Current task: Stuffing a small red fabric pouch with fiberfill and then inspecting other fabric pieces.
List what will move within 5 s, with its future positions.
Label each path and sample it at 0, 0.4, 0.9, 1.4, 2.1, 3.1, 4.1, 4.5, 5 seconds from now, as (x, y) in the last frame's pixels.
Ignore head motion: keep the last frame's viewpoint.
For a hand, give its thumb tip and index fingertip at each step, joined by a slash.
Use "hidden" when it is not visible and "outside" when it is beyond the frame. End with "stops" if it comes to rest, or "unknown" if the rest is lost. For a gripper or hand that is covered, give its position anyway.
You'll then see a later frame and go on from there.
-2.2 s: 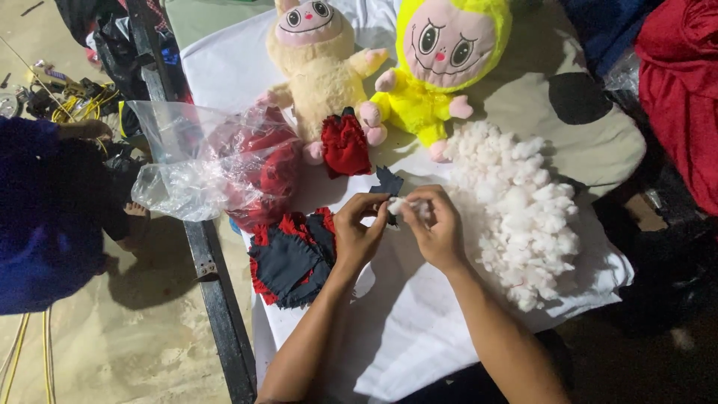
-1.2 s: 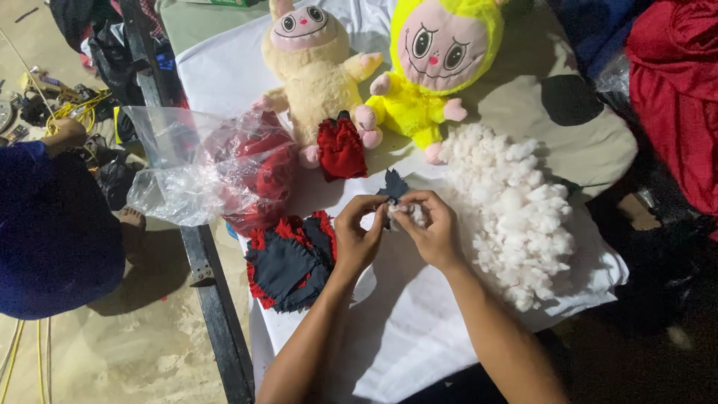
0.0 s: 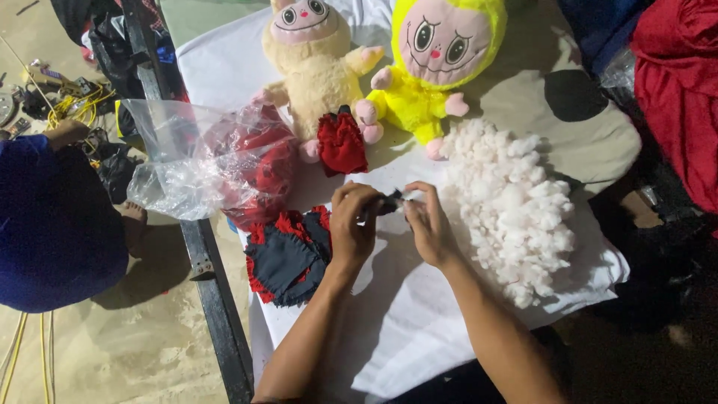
small dark navy fabric pouch: (385, 204) (385, 209) (381, 216) (383, 201) (386, 186) (389, 190) (393, 194) (387, 199) (393, 212)
left hand: (379, 198)/(382, 196) (373, 194)/(376, 192) (378, 197)/(382, 197) (369, 193)/(353, 167) (387, 204)/(379, 180) (388, 205)/(378, 174) (388, 203)/(376, 171) (386, 204)/(382, 178) (377, 207)/(386, 184)
right hand: (407, 205)/(406, 193) (411, 199)/(427, 193) (387, 226)/(387, 220) (393, 212)/(398, 214) (404, 204)/(404, 190) (398, 211)/(396, 205) (401, 213)/(394, 217) (393, 222)/(394, 226) (399, 229)/(408, 244)

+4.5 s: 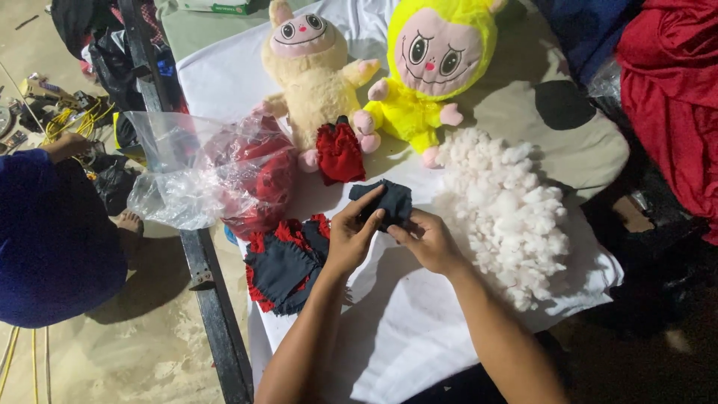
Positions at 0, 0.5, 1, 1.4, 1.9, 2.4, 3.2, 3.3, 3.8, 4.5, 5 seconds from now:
small dark navy fabric pouch: (385, 204) (391, 218) (392, 209) (392, 219) (394, 199) (399, 208) (399, 203) (400, 199) (388, 206) (396, 215) (394, 212)
right hand: (391, 227)/(392, 231) (397, 235)/(406, 249) (394, 224)/(407, 238) (391, 235)/(397, 252) (396, 218)/(399, 230) (400, 227)/(407, 249) (399, 223)/(406, 243) (398, 221)/(402, 241) (400, 223)/(397, 236) (385, 227)/(399, 241) (387, 230)/(403, 242)

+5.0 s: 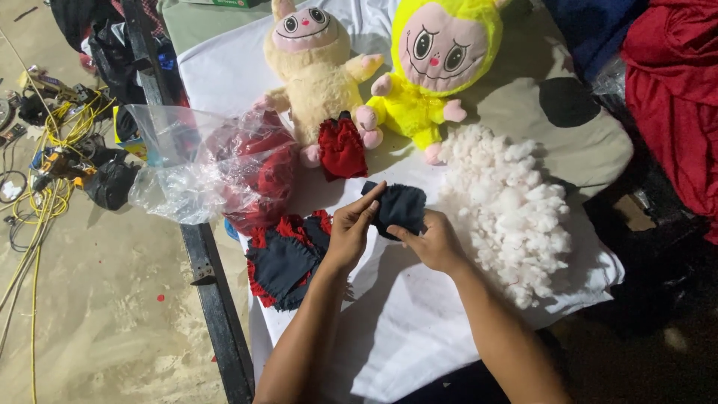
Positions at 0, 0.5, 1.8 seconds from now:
small dark navy fabric pouch: (397, 210) (393, 207) (379, 199)
left hand: (378, 204)/(383, 182) (371, 203)/(373, 179) (380, 203)/(384, 198)
right hand: (389, 227)/(405, 240) (389, 226)/(402, 240) (419, 223)/(418, 204)

